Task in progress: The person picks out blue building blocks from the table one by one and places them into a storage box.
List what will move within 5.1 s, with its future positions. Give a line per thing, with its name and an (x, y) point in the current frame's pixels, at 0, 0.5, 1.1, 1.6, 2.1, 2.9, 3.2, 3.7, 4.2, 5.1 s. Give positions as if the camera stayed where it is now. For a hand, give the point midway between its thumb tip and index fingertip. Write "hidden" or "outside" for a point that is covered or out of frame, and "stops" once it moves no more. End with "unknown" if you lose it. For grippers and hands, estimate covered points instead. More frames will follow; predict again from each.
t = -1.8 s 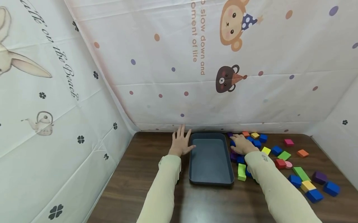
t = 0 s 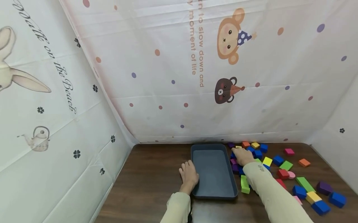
blue cube block: (233, 155) (234, 155) (226, 140) (206, 142) (193, 153) (194, 155) stops
blue cube block: (242, 158) (242, 158) (242, 158) (242, 158) (242, 158) (242, 158) (242, 158) hidden hidden (246, 151)
right hand: (238, 156) (237, 156) (228, 141) (207, 142) (195, 152) (196, 156) (205, 151) (243, 157) (245, 158) (248, 152)

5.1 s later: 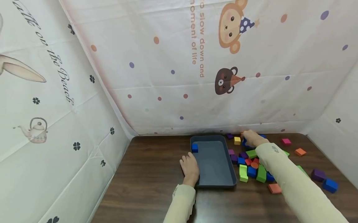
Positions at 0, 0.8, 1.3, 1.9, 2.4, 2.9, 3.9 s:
blue cube block: (245, 142) (232, 132) (224, 133) (213, 135) (206, 142) (199, 147) (200, 147)
right hand: (246, 143) (234, 134) (226, 133) (214, 136) (207, 143) (200, 149) (239, 138)

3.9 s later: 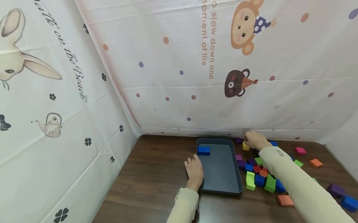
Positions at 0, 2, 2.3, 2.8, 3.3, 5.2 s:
blue cube block: hidden (253, 138) (247, 135) (237, 135) (221, 139) (213, 152)
right hand: (249, 144) (256, 137) (250, 135) (239, 135) (222, 139) unknown

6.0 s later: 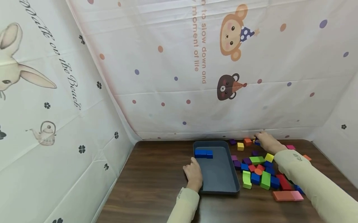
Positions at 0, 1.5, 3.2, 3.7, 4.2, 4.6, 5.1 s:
blue cube block: (257, 142) (214, 152) stops
blue cube block: (263, 144) (263, 144) hidden hidden hidden (254, 137) (238, 138)
right hand: (258, 141) (216, 153) unknown

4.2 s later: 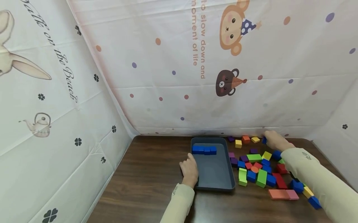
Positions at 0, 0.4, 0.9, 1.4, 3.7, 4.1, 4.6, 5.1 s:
blue cube block: hidden (253, 135) (237, 136) (221, 143) (219, 149) stops
blue cube block: (277, 155) hidden hidden hidden hidden (236, 139) (205, 156) (200, 156)

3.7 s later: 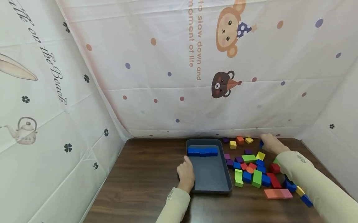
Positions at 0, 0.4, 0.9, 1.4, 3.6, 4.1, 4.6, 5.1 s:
blue cube block: hidden (232, 140) (201, 158) (197, 159) stops

